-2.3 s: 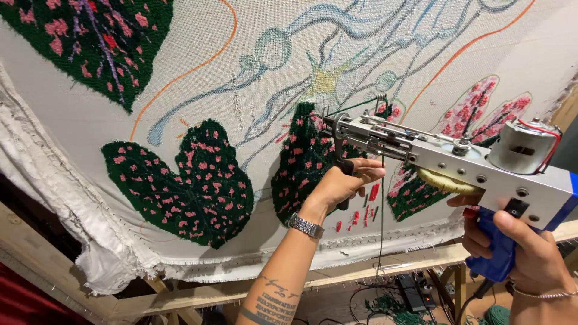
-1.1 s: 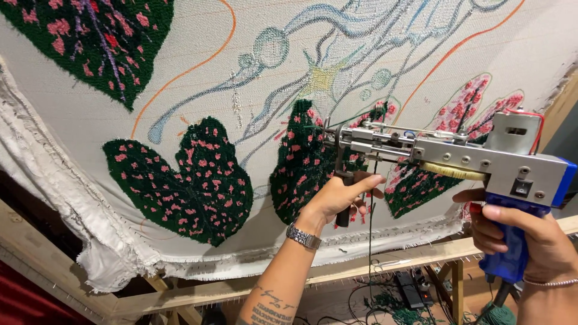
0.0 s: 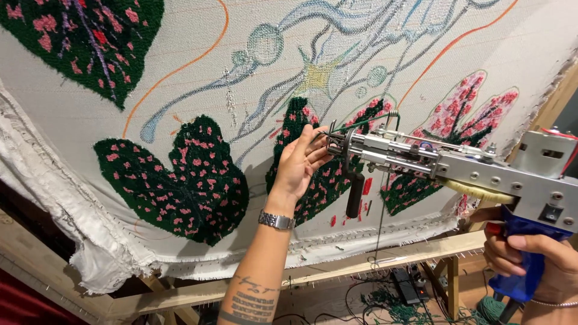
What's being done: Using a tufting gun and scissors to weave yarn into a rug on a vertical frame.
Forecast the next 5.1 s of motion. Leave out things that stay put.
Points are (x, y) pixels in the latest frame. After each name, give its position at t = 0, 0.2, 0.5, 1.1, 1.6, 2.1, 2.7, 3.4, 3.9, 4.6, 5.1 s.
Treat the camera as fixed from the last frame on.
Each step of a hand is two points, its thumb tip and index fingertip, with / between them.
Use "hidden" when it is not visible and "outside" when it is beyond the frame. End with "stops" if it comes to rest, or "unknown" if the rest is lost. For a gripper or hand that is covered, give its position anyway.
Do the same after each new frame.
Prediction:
silver and blue tufting gun: (488, 181) (495, 181) (494, 179) (473, 179) (475, 181) (473, 179) (466, 176) (438, 164) (425, 159) (396, 159) (402, 156)
dark green yarn strand: (384, 200) (393, 200) (386, 198) (363, 209) (364, 210) (362, 210) (363, 209) (349, 199) (345, 196) (333, 187) (335, 185)
left hand: (307, 130)/(325, 131) (310, 135)/(322, 135) (334, 164)/(354, 146) (371, 181)/(378, 178) (369, 180)/(377, 180) (367, 191)/(371, 196) (362, 190)/(368, 188) (353, 171)/(352, 174) (349, 169)/(347, 170) (333, 153)/(333, 150) (329, 156)/(333, 146)
right hand: (518, 238)/(487, 229) (524, 241)/(484, 228) (517, 240)/(483, 230) (493, 233)/(454, 225) (496, 235)/(457, 225) (496, 235)/(461, 226) (487, 232)/(452, 214) (453, 217)/(430, 204) (437, 210)/(419, 196) (394, 200)/(393, 194) (401, 196)/(391, 189)

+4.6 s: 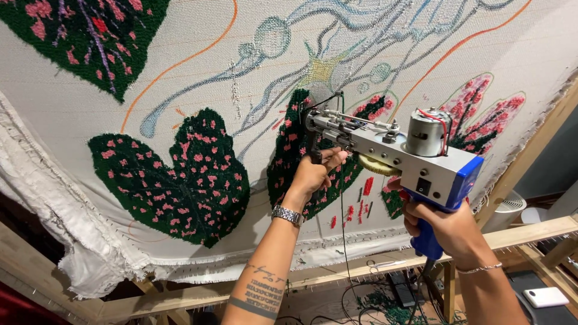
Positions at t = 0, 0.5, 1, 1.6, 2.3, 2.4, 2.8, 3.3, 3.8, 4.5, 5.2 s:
silver and blue tufting gun: (411, 162) (418, 159) (428, 151) (466, 160) (498, 171) (500, 170) (488, 174) (463, 168) (453, 163) (425, 159) (424, 157)
dark green yarn strand: (342, 190) (344, 188) (364, 181) (383, 188) (391, 199) (388, 199) (377, 205) (359, 207) (361, 202) (361, 189) (365, 187)
left hand: (344, 154)/(342, 150) (339, 157)/(342, 147) (338, 156)/(346, 140) (369, 162)/(375, 148) (384, 174)/(391, 168) (382, 177)/(389, 170) (378, 178)/(387, 177) (364, 182)/(367, 187) (372, 179)/(358, 190) (357, 161)/(352, 166) (355, 154)/(352, 153)
right hand: (411, 205)/(408, 198) (419, 201)/(407, 194) (432, 194)/(418, 183) (485, 218)/(465, 192) (527, 233)/(493, 206) (520, 228)/(488, 206) (510, 228)/(481, 202) (484, 223)/(454, 207) (473, 218)/(447, 203) (436, 210)/(417, 191) (430, 206)/(416, 192)

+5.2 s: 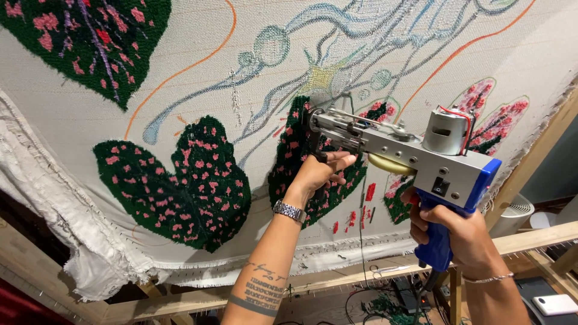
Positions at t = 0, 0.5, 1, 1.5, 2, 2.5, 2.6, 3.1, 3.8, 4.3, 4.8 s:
silver and blue tufting gun: (421, 162) (446, 166) (477, 177) (497, 187) (481, 187) (481, 184) (484, 184) (488, 182) (466, 164) (462, 163) (435, 154)
dark green yarn strand: (363, 191) (367, 194) (385, 205) (388, 211) (385, 215) (385, 214) (385, 214) (383, 207) (371, 196) (369, 195) (364, 183)
left hand: (353, 159)/(350, 158) (365, 164)/(362, 152) (382, 175)/(382, 167) (390, 191)/(392, 192) (375, 195)/(383, 189) (377, 195)/(383, 176) (378, 194)/(384, 178) (388, 175)/(393, 178) (380, 162)/(381, 170) (376, 159)/(377, 167) (362, 147)/(366, 151)
right hand: (426, 211)/(412, 197) (460, 223)/(440, 204) (503, 241)/(461, 207) (526, 253)/(481, 224) (501, 239)/(465, 226) (502, 241)/(470, 222) (503, 240)/(473, 223) (506, 239)/(468, 216) (487, 221)/(456, 205) (479, 219)/(448, 203) (442, 205)/(424, 185)

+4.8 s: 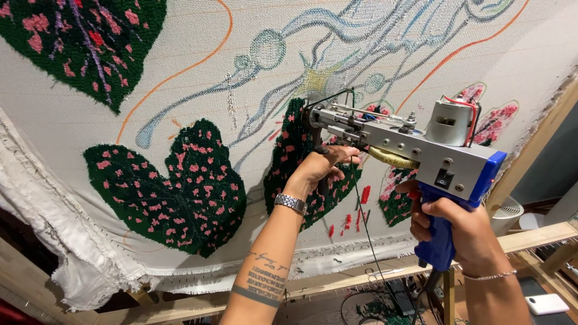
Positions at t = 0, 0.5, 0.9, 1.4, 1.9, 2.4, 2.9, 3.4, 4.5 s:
silver and blue tufting gun: (423, 156) (429, 155) (449, 158) (480, 170) (497, 174) (486, 178) (481, 176) (480, 178) (470, 167)
dark green yarn strand: (356, 186) (373, 186) (390, 185) (404, 200) (393, 204) (384, 209) (381, 209) (379, 209) (371, 206)
left hand: (353, 150)/(357, 154) (352, 148)/(357, 148) (365, 153)/(369, 141) (379, 176)/(389, 160) (391, 178)/(401, 176) (382, 186)/(395, 185) (371, 194)/(388, 189) (374, 192)/(389, 189) (374, 184)/(372, 194)
right hand: (430, 206)/(413, 186) (435, 205)/(417, 193) (462, 213)/(434, 192) (514, 237)/(464, 202) (534, 241)/(483, 214) (512, 233)/(476, 221) (509, 232)/(469, 219) (510, 234)/(469, 220) (500, 224)/(458, 208)

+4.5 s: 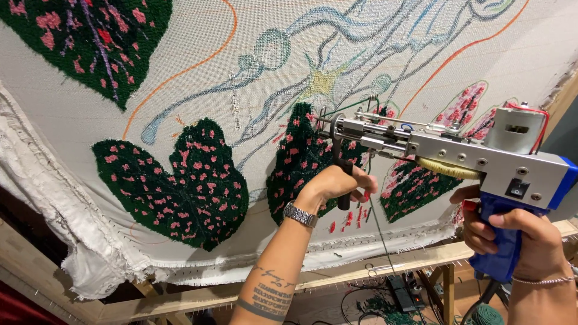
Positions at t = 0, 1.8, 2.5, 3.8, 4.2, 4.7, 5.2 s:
silver and blue tufting gun: (470, 162) (360, 141) (319, 174) (436, 200) (468, 198) (456, 180) (453, 179)
dark green yarn strand: (371, 200) hidden (370, 94) (335, 235) (360, 217) (353, 204) (351, 206)
left hand: (375, 179)/(373, 188) (282, 187)/(289, 186) (243, 220)/(252, 216) (339, 212)/(341, 210) (356, 194)/(352, 188) (339, 180)/(343, 182) (339, 178)/(342, 179)

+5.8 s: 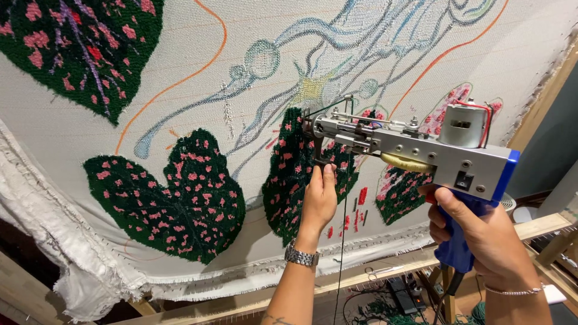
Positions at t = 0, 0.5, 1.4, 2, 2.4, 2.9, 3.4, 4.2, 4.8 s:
silver and blue tufting gun: (433, 158) (426, 155) (454, 157) (476, 167) (465, 168) (462, 167) (460, 166) (449, 157) (430, 151)
dark green yarn strand: (346, 194) (342, 194) (357, 195) (358, 201) (356, 207) (355, 206) (354, 205) (351, 199) (343, 193)
left hand: (328, 166)/(334, 170) (325, 163)/(332, 165) (352, 170)/(347, 155) (354, 185)/(367, 179) (358, 185)/(369, 181) (355, 184)/(366, 181) (355, 179)/(365, 183) (352, 175)/(359, 175) (350, 161)/(349, 160)
right hand: (441, 189)/(431, 190) (434, 186)/(429, 190) (468, 193)/(455, 194) (500, 209)/(457, 202) (487, 206)/(453, 202) (471, 212)/(454, 209) (470, 210)/(443, 202) (455, 199)/(439, 195) (428, 192)/(419, 190)

